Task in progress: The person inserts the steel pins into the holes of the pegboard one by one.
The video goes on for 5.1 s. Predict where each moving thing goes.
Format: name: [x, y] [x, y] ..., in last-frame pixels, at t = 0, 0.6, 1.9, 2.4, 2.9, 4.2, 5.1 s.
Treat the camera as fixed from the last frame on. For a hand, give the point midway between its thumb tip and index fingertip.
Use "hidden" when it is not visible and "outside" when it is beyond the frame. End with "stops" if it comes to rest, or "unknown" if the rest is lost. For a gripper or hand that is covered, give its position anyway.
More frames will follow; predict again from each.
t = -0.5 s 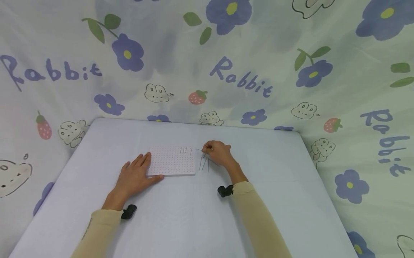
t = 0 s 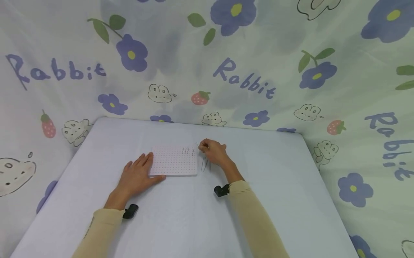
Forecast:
right hand: [193, 148] [189, 149] [188, 152] [193, 151] [204, 159] [207, 165] [208, 164]

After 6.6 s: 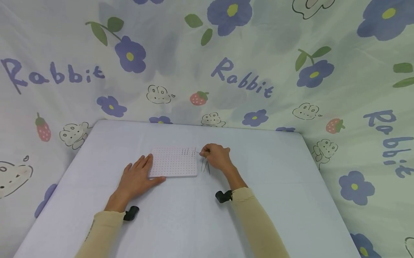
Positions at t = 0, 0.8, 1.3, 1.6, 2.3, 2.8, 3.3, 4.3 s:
right hand: [194, 154] [188, 153] [188, 156] [190, 154] [204, 165] [202, 172] [204, 170] [206, 169]

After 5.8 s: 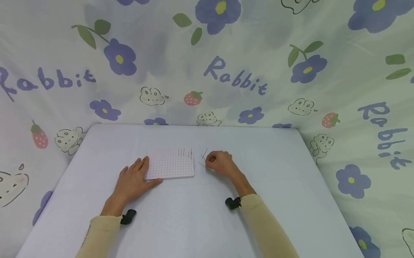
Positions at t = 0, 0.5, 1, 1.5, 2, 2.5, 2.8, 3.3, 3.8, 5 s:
steel pin: [203, 157] [197, 153] [192, 155] stops
right hand: [201, 164] [191, 158] [185, 159] [185, 161] [185, 162] [192, 155] [197, 154] [200, 156] [197, 167] [199, 168]

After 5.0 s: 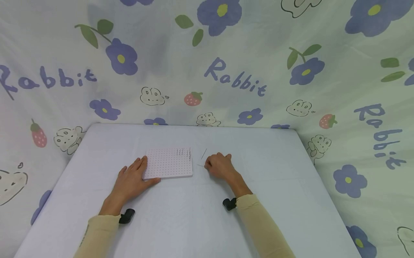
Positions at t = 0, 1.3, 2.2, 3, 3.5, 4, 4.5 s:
steel pin: [201, 166] [196, 153] [190, 157] stops
right hand: [199, 168] [191, 157] [184, 160] [184, 162] [188, 166] stops

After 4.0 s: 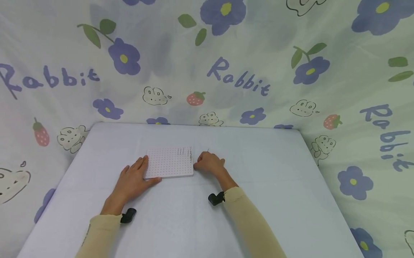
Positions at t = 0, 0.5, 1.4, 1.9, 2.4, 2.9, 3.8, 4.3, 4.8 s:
steel pin: [193, 166] [195, 164] [196, 161] [199, 162] [194, 155] [191, 160] stops
right hand: [190, 166] [192, 166] [193, 166] [195, 164] [187, 158] [184, 163] [187, 160] [198, 155] [199, 156]

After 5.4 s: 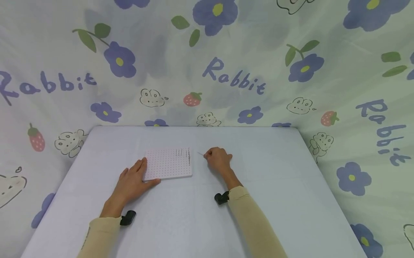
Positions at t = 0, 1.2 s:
steel pin: [201, 154] [191, 157]
right hand: [198, 156] [185, 158]

